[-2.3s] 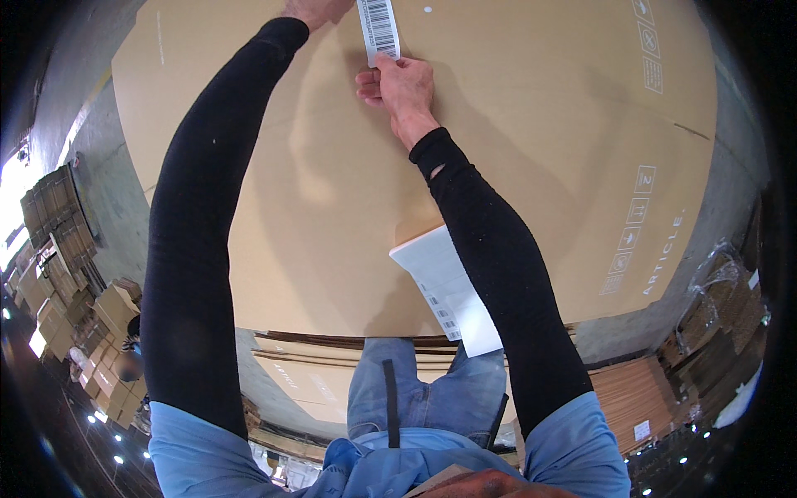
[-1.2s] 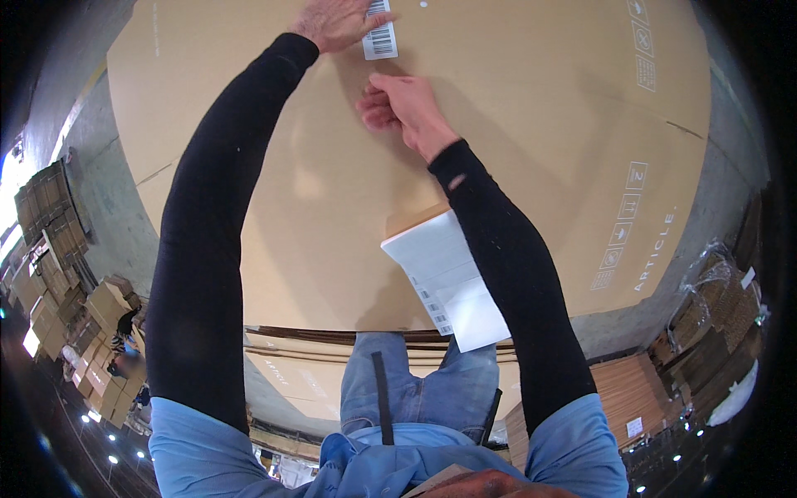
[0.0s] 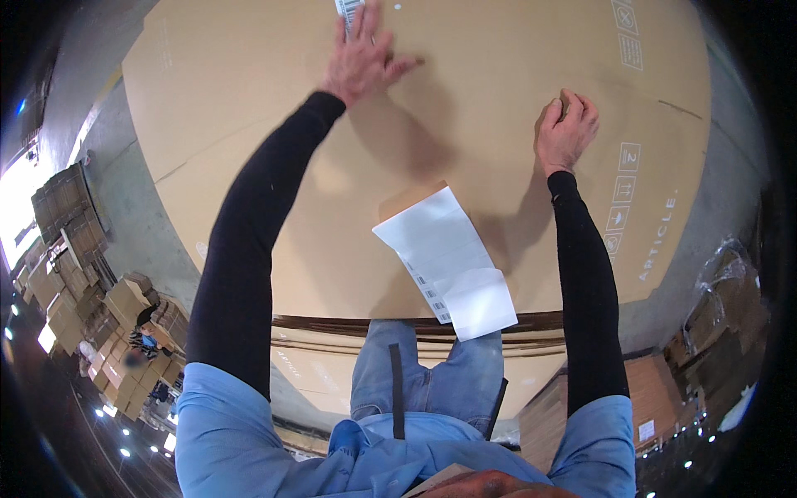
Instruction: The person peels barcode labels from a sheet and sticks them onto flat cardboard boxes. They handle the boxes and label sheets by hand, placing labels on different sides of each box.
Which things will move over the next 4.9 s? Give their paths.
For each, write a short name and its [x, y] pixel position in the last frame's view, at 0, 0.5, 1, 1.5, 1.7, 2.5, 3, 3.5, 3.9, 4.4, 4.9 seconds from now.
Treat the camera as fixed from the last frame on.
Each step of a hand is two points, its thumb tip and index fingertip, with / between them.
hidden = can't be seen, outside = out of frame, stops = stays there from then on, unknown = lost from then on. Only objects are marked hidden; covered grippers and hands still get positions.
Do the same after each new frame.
white barcode label: [350, 10] [289, 44] [289, 44] [269, 46] [244, 81] hidden hidden hidden hidden hidden [423, 428]
large flat cardboard box: [417, 100] [417, 100] [403, 94] [376, 118] [359, 148] [220, 304] [165, 260] [131, 327] [278, 487] outside [413, 470]
long sheet of barcode labels: [446, 261] [407, 265] [371, 316] [309, 385] [317, 386] [243, 384] [180, 420] [212, 441] [335, 494] [509, 449] [508, 401]
left hand: [407, 57]/[383, 36] [361, 220]/[332, 211] [331, 299]/[317, 290] [303, 389]/[301, 382] [328, 378]/[328, 370] [126, 325]/[123, 309] [71, 387]/[71, 391] [171, 462]/[171, 462] outside [513, 484]/[516, 483] [525, 414]/[530, 409]
right hand: [554, 100]/[564, 92] [515, 164]/[529, 146] [556, 272]/[553, 272] [547, 240]/[535, 235] [561, 250]/[549, 241] [644, 423]/[643, 414] unknown

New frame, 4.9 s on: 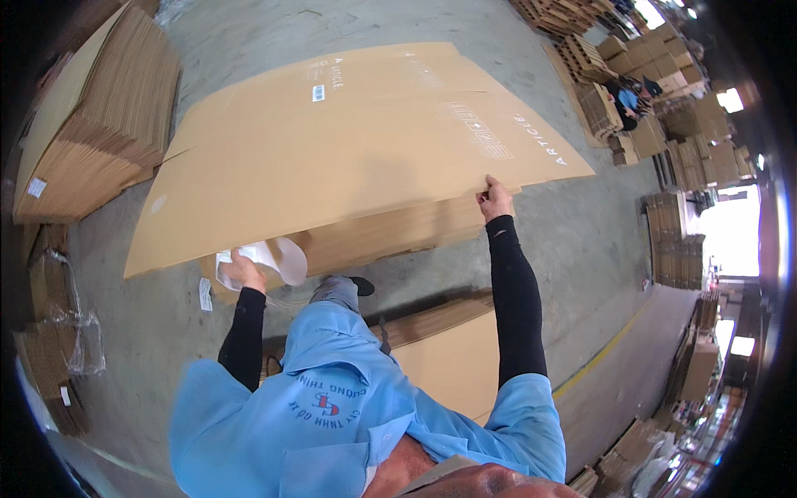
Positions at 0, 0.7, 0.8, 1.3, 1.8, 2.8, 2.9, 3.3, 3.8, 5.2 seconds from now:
white barcode label: [319, 92] [334, 96] [334, 96] [334, 96] hidden hidden hidden hidden hidden hidden
large flat cardboard box: [349, 143] [533, 250] stops
long sheet of barcode labels: [264, 259] hidden [21, 308] [461, 104] [452, 352] [466, 387] [470, 384] [447, 384] [435, 406] [426, 417]
white barcode label: hidden hidden hidden hidden hidden hidden hidden hidden [501, 465] [463, 482]
right hand: [485, 174]/[489, 177] [488, 214]/[490, 216] [484, 250]/[481, 252] [486, 388]/[481, 380] [418, 419]/[428, 410] [381, 438]/[390, 434] [382, 442]/[391, 439] [379, 446]/[393, 461] [435, 483]/[427, 488] [431, 489]/[437, 488]

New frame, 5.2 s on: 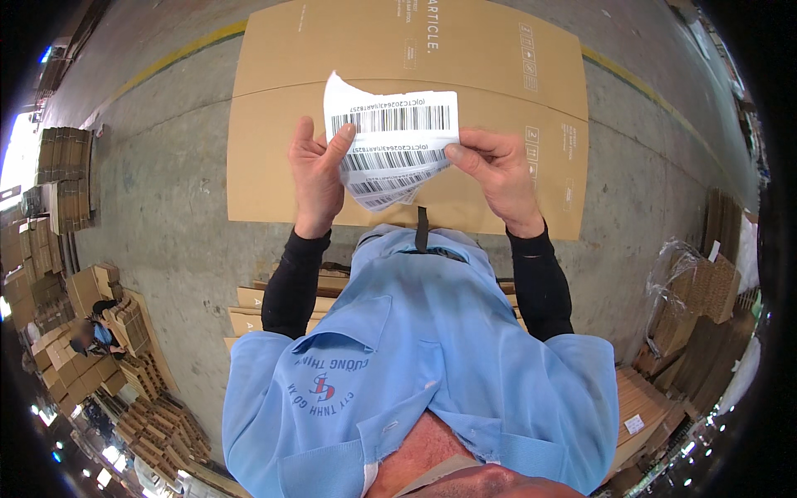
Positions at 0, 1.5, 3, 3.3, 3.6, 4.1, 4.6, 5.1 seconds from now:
long sheet of barcode labels: [390, 147] [398, 187] [403, 191] stops
white barcode label: [392, 116] [383, 167] [422, 120] [425, 130] [416, 137] [400, 107] [406, 92] [407, 63]
left hand: [350, 123]/[324, 137] [387, 161]/[384, 165] [386, 134]/[402, 122] [400, 116]/[371, 87] [391, 110]/[380, 107] [377, 86]/[364, 89] [385, 65]/[370, 67] [410, 44]/[402, 39]
right hand: [450, 151]/[439, 138] [427, 190]/[419, 165] [435, 126]/[435, 116] [437, 121]/[427, 123] [422, 131]/[414, 130] [418, 140]/[414, 147] [418, 124]/[411, 132] [398, 79]/[391, 85]

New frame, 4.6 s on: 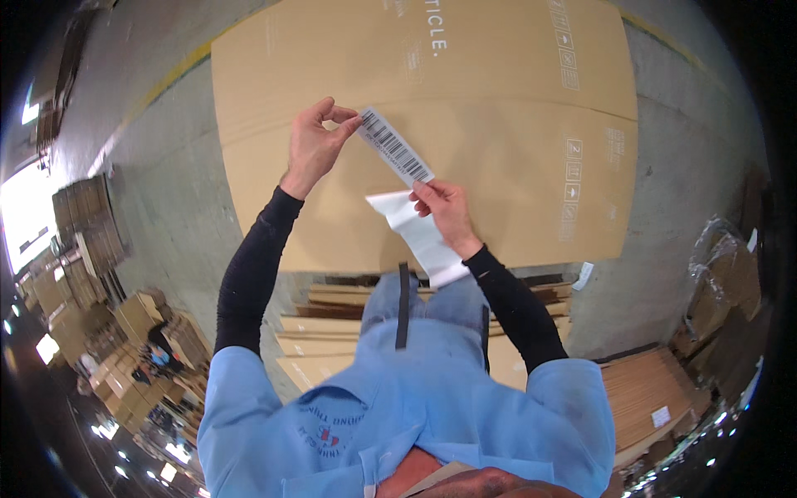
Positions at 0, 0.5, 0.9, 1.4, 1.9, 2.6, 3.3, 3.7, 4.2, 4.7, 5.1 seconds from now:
white barcode label: [395, 147] [405, 68] [408, 60] [408, 62] [409, 62] [412, 66] [412, 68] [410, 68] [409, 55] [409, 54] [410, 62]
left hand: [358, 120]/[338, 127] [398, 44]/[387, 38] [398, 38]/[391, 35] [399, 37]/[389, 34] [401, 38]/[395, 37] [405, 73]/[402, 67] [403, 77]/[399, 71] [411, 98]/[401, 82] [403, 125]/[412, 105] [428, 94]/[420, 77] [378, 215]/[370, 186]
right hand: [417, 184]/[411, 192] [392, 94]/[385, 103] [395, 88]/[389, 97] [399, 86]/[392, 93] [400, 85]/[393, 92] [401, 85]/[394, 92] [402, 84]/[395, 90] [421, 104]/[416, 107] [475, 132]/[485, 122] [466, 128]/[475, 119] [458, 121]/[468, 115]

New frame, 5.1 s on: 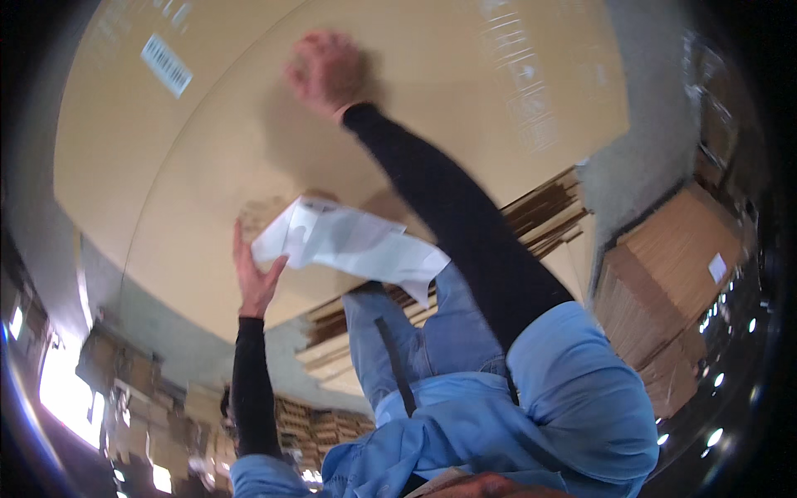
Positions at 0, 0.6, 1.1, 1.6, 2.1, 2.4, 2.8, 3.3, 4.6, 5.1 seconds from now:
long sheet of barcode labels: [355, 243] [323, 243] [227, 263] [210, 317] [204, 326] [256, 225] [280, 213] [305, 193] [299, 190] [447, 38]
white barcode label: hidden hidden hidden [227, 292] [226, 316] [240, 205] [285, 210] [301, 174] [187, 182] [286, 117]
left hand: [282, 251]/[251, 223] [265, 241]/[258, 237] [194, 286]/[193, 299] [173, 337]/[183, 341] [144, 256]/[154, 289] [162, 219]/[171, 201] [312, 233]/[296, 262] [337, 209]/[300, 251] [141, 212]/[147, 231] [318, 178]/[299, 172]
right hand: [291, 68]/[300, 49] [331, 222]/[324, 179] [307, 200]/[297, 138] [291, 289]/[213, 236] [249, 293]/[233, 266] [290, 207]/[287, 195] [338, 229]/[321, 208] [353, 205]/[340, 187] [344, 170]/[339, 140] [403, 162]/[380, 173]

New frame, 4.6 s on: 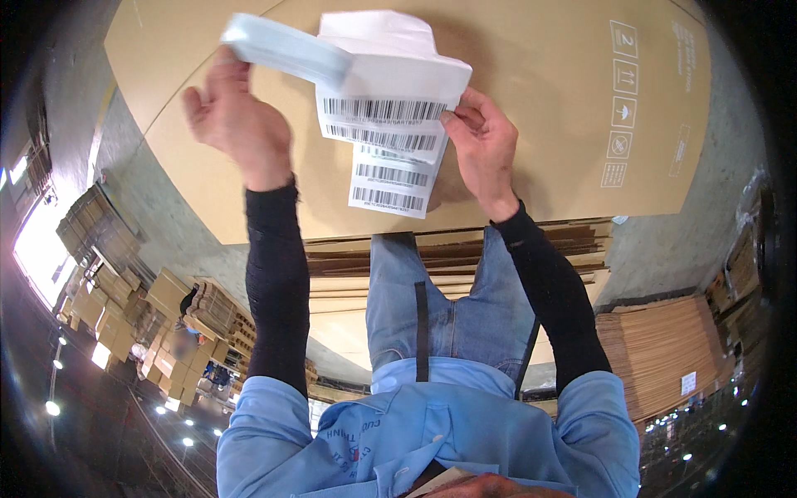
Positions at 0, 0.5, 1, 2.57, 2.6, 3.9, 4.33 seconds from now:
long sheet of barcode labels: [392, 115] [600, 59] stops
white barcode label: [286, 50] [443, 37] [599, 178] [665, 153] [665, 153] [662, 165] [661, 167]
left hand: [220, 57]/[214, 81] [441, 107]/[433, 91] [572, 240]/[569, 204] [674, 120]/[668, 113] [674, 120]/[669, 113] [674, 117]/[674, 105] [672, 115]/[671, 103]
right hand: [446, 117]/[452, 89] [524, 136]/[489, 136] [607, 215]/[589, 206] [660, 166]/[649, 167] stops

